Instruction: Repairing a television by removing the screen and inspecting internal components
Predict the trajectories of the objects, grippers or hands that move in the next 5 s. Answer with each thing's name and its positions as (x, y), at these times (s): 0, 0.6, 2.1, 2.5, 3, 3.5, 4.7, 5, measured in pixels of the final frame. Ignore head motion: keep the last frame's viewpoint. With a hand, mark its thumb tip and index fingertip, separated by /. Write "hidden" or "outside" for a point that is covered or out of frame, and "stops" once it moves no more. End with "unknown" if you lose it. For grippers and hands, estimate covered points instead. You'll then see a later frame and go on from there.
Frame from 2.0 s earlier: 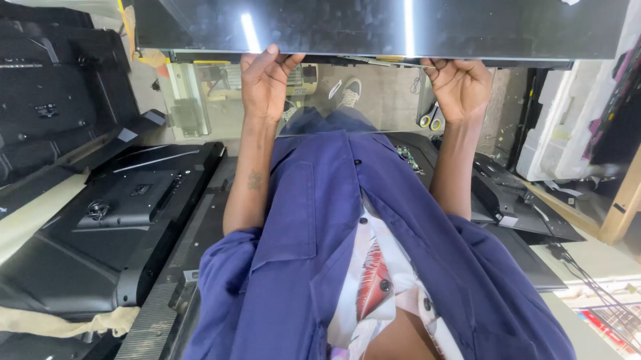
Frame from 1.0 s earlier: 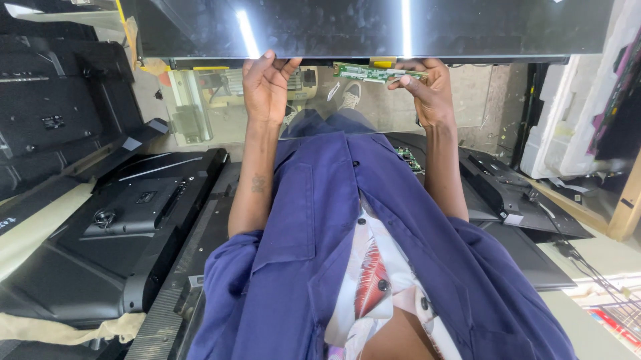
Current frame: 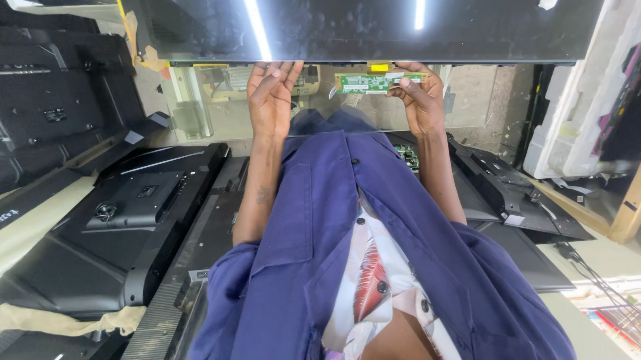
black LCD screen panel: (371, 28) (373, 27) (352, 9) (342, 4) (340, 4) (344, 1) outside outside
narrow green circuit board: (381, 83) (382, 82) (379, 69) (383, 69) (386, 70) hidden hidden hidden
left hand: (279, 73)/(269, 67) (281, 75)/(278, 67) (194, 83)/(191, 77) (178, 72)/(175, 57) (175, 63)/(177, 59) (176, 63)/(178, 58) (173, 65)/(168, 62) (172, 58)/(169, 57)
right hand: (400, 80)/(399, 65) (408, 79)/(398, 67) (408, 77)/(406, 71) (413, 76)/(415, 78) (426, 74)/(427, 77) (444, 57)/(432, 62) (480, 75)/(469, 71) (564, 82)/(557, 78)

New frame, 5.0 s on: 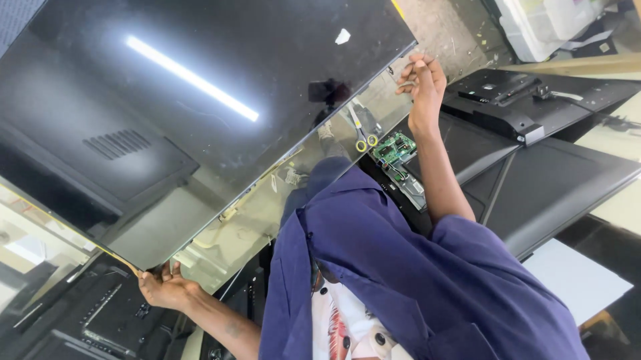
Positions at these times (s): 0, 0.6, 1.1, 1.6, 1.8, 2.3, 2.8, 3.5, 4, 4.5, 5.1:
black LCD screen panel: (190, 95) (204, 78) (198, 77) (196, 99) (194, 109) (254, 136) (259, 145) (245, 152) (230, 116) (193, 92) (193, 99)
small white paper scrap: (343, 37) (343, 37) (343, 37) (343, 37) (345, 42) (366, 106) (314, 156) stops
right hand: (418, 62)/(411, 62) (410, 37)/(404, 47) (411, 37)/(406, 44) (404, 26)/(410, 20) (346, 47)/(348, 30) (350, 122)/(354, 119) (300, 181)/(295, 168) (281, 161)/(285, 163) (296, 154)/(297, 149) (333, 123)/(332, 117) (331, 121)/(332, 121)

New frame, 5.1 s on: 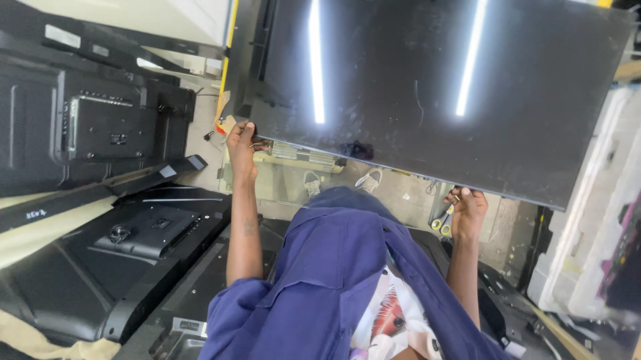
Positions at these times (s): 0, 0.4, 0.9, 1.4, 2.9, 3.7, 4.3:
black LCD screen panel: (431, 85) (424, 93) (421, 94) (419, 95) (420, 84) (432, 86) (440, 81)
left hand: (250, 124)/(253, 124) (250, 121)/(252, 123) (253, 119)/(253, 122) (253, 126)/(255, 129) (449, 201)/(457, 188) (500, 180)/(512, 153) (612, 3)/(593, 10)
right hand: (463, 189)/(462, 189) (471, 184)/(468, 187) (483, 182)/(473, 188) (494, 190)/(477, 184) (611, 210)/(611, 202) (636, 19)/(629, 35) outside/(630, 35)

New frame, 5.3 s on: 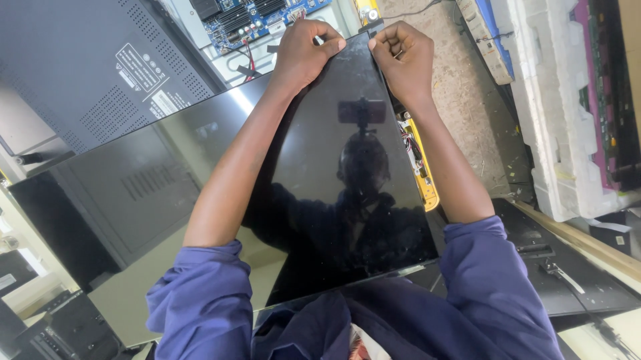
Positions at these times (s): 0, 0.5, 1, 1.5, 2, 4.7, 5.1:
thin blue tape strip: (370, 36) (381, 57) (430, 140) (492, 229) (535, 282) hidden hidden
left hand: (345, 41)/(340, 51) (344, 40)/(340, 48) (343, 39)/(339, 47) (344, 35)/(340, 38) (341, 26)/(334, 34) (339, 15)/(341, 8) (356, 6)/(354, 7)
right hand: (372, 40)/(376, 48) (386, 55)/(389, 64) (447, 147)/(444, 153) (529, 257)/(523, 258) (612, 341)/(602, 341) outside (475, 221)/(473, 226)

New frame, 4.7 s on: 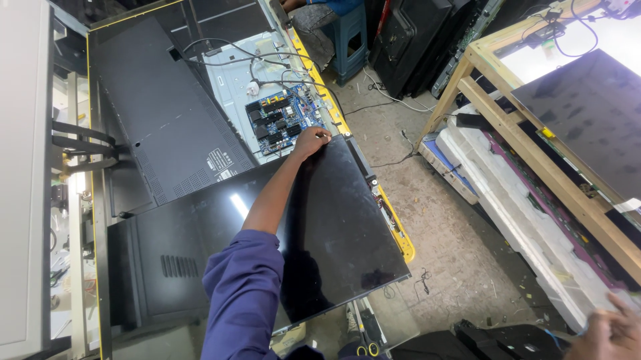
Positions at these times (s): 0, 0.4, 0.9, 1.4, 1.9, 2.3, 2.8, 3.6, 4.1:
black LCD screen panel: (265, 250) (265, 250) (265, 250) (266, 249) (269, 246) (268, 243) (251, 246) stops
thin blue tape strip: hidden hidden hidden hidden (313, 133) (274, 135) (256, 137) (225, 140) hidden
left hand: (331, 137)/(333, 135) (340, 133)/(339, 135) (336, 132)/(336, 133) (334, 131)/(333, 133) (309, 123)/(310, 126) (264, 114)/(266, 118) (253, 128)/(250, 134) (229, 140)/(230, 137) (184, 157)/(191, 164)
right hand: (583, 301)/(584, 287) (436, 246)/(433, 248) (401, 234)/(398, 233) (381, 238)/(383, 237) (385, 237)/(386, 236) (384, 236)/(385, 236) (378, 234)/(384, 243) (379, 234)/(380, 236) (385, 234)/(387, 237)

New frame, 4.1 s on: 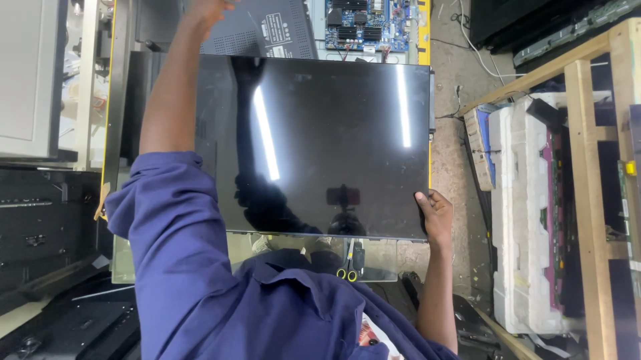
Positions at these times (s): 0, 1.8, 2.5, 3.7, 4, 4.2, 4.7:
thin blue tape strip: hidden (177, 22) (181, 66) hidden hidden (151, 48) (155, 51)
left hand: (238, 2)/(242, 15) (194, 35)/(188, 30) (196, 51)/(184, 51) unknown

